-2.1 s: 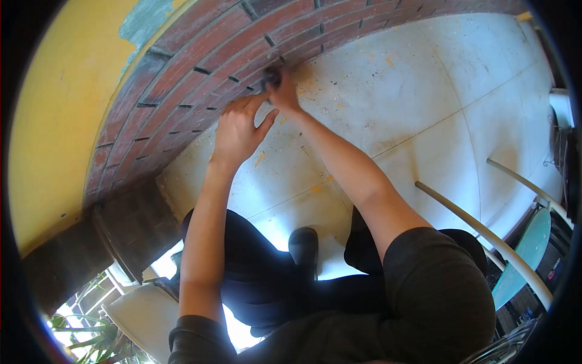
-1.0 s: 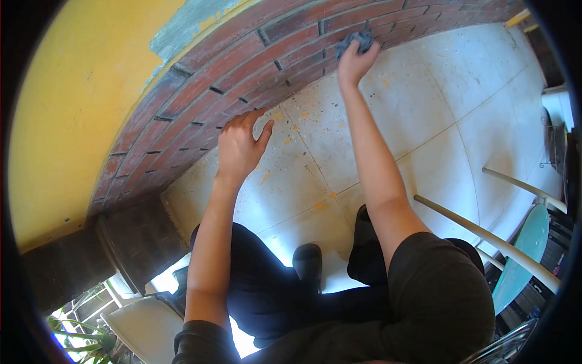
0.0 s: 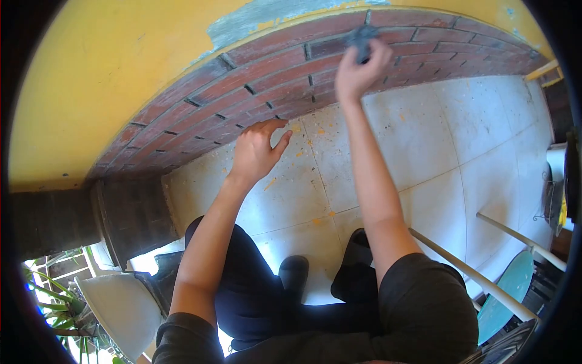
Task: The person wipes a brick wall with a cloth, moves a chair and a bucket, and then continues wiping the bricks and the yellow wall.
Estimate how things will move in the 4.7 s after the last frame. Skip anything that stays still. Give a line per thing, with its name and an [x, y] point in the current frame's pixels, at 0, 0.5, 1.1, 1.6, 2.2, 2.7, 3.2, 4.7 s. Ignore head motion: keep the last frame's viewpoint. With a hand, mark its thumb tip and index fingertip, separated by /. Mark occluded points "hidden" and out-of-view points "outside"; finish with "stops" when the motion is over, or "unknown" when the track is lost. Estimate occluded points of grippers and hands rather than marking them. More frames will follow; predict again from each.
dark gray cloth: [363, 42] [403, 60] [288, 76] [365, 19] [431, 46] [297, 61] [389, 21] [431, 27]
left hand: [288, 134]/[283, 125] [290, 134]/[285, 127] [296, 134]/[292, 129] [290, 133]/[288, 126] [288, 133]/[286, 126] [298, 139]/[295, 134] [297, 142]/[295, 135] [324, 64]/[331, 43]
right hand: [356, 46]/[366, 41] [402, 59]/[409, 55] [284, 88]/[291, 70] [361, 27]/[373, 16] [426, 42]/[431, 42] [290, 69]/[301, 58] [385, 27]/[396, 21] [424, 30]/[435, 31]

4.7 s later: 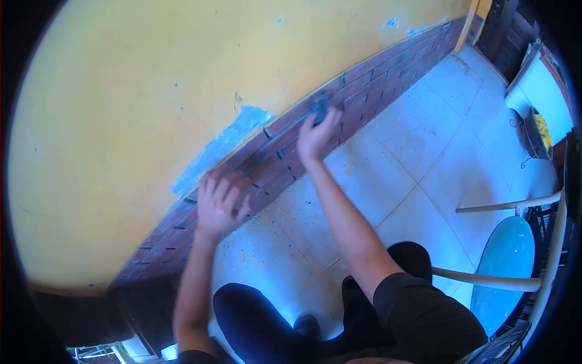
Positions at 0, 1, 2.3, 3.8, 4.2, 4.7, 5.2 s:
dark gray cloth: [319, 106] [349, 83] [280, 128] [278, 135] [333, 99] [324, 98] [271, 142]
left hand: [244, 192]/[243, 177] [243, 198]/[242, 174] [246, 185]/[247, 160] [254, 178]/[250, 153] [255, 179]/[250, 152] [252, 178]/[245, 153] [252, 171]/[247, 150]
right hand: [314, 112]/[324, 106] [343, 90]/[352, 81] [285, 138]/[286, 118] [283, 146]/[282, 129] [329, 104]/[335, 94] [323, 102]/[330, 87] [279, 152]/[274, 134]

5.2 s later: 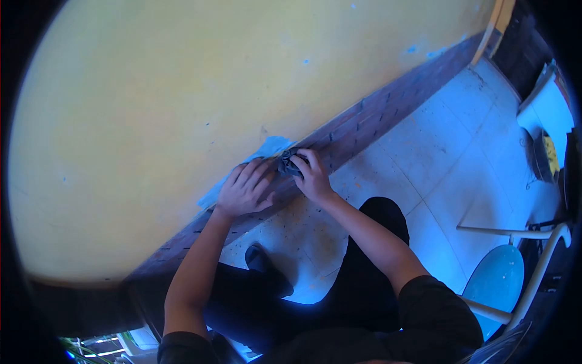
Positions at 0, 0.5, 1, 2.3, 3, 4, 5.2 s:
dark gray cloth: [290, 163] [354, 118] [348, 126] [394, 104] [358, 114] [363, 113] [355, 128]
left hand: [273, 191]/[269, 173] [273, 190]/[271, 171] [274, 187]/[272, 170] [275, 191]/[272, 172] [275, 191]/[272, 172] [275, 193]/[272, 173] [322, 175]/[319, 172]
right hand: [297, 172]/[293, 156] [353, 125]/[359, 115] [346, 129]/[353, 121] [394, 107]/[401, 101] [358, 125]/[372, 107] [363, 125]/[374, 106] [349, 132]/[360, 127]

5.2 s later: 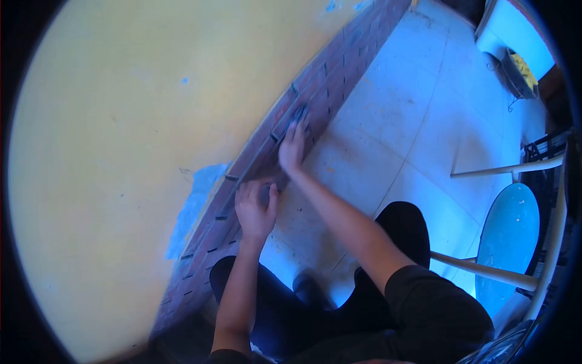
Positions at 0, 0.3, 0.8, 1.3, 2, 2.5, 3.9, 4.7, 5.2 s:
dark gray cloth: [299, 116] [301, 114] [285, 154] [311, 106] [314, 123] [323, 118] [301, 148] [277, 140] [246, 164]
left hand: [273, 186]/[269, 184] [262, 189]/[260, 184] [272, 199]/[261, 187] [272, 193]/[267, 182] [283, 195]/[271, 179] [283, 205]/[272, 185] [249, 204]/[252, 201] [252, 206]/[252, 200] [241, 216]/[242, 207]
right hand: [293, 124]/[305, 113] [297, 124]/[308, 110] [279, 164]/[291, 147] [308, 113]/[316, 101] [309, 130]/[315, 120] [321, 123]/[323, 116] [295, 158]/[300, 148] [275, 155]/[286, 137] [244, 181]/[254, 153]

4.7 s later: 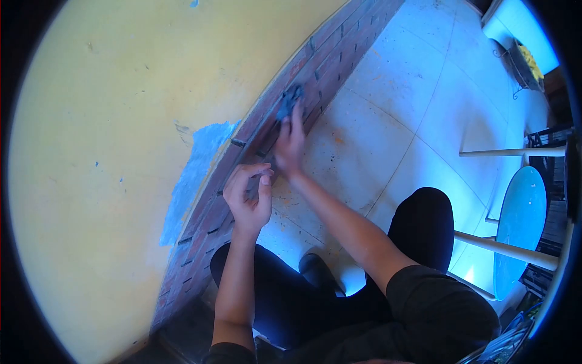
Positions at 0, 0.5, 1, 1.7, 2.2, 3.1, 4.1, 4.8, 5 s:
dark gray cloth: [290, 101] [257, 126] [265, 112] [301, 65] [265, 121] [299, 111] [320, 182] [329, 179] [320, 172]
left hand: [265, 174]/[266, 167] [256, 185]/[256, 174] [259, 163]/[249, 151] [262, 162]/[253, 151] [272, 154]/[259, 140] [278, 153]/[266, 139] [267, 178]/[265, 139] [131, 281]/[92, 280] [129, 270]/[91, 268]
right hand: [288, 117]/[300, 97] [254, 146]/[267, 113] [256, 139]/[267, 105] [296, 74]/[310, 53] [257, 147]/[260, 116] [292, 116]/[299, 110] [314, 180]/[319, 175] [324, 179]/[327, 171] [317, 174]/[321, 164]

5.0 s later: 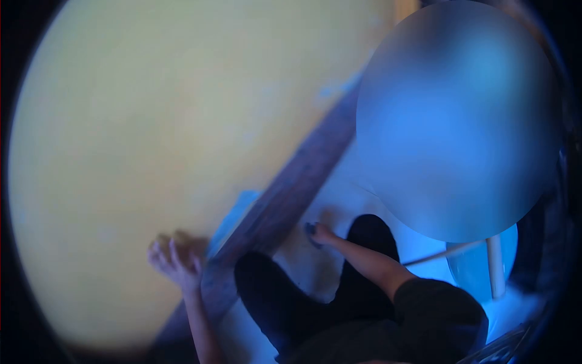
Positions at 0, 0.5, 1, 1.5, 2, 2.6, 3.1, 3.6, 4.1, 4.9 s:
dark gray cloth: [312, 234] [302, 237] [342, 221] hidden [516, 137] hidden hidden hidden hidden hidden
white-framed chair with round teal seat: [482, 264] [482, 264] [482, 264] [482, 264] [473, 247] [499, 275] [508, 294] [484, 346] [480, 354] [481, 352]
left hand: [191, 252]/[169, 241] [199, 209]/[182, 192] [316, 283]/[312, 271] [493, 291]/[461, 294] [474, 255]/[466, 266] [497, 208]/[483, 216] [567, 176]/[558, 174] unknown
right hand: [309, 235]/[313, 229] [300, 234]/[303, 233] [352, 211]/[342, 213] unknown

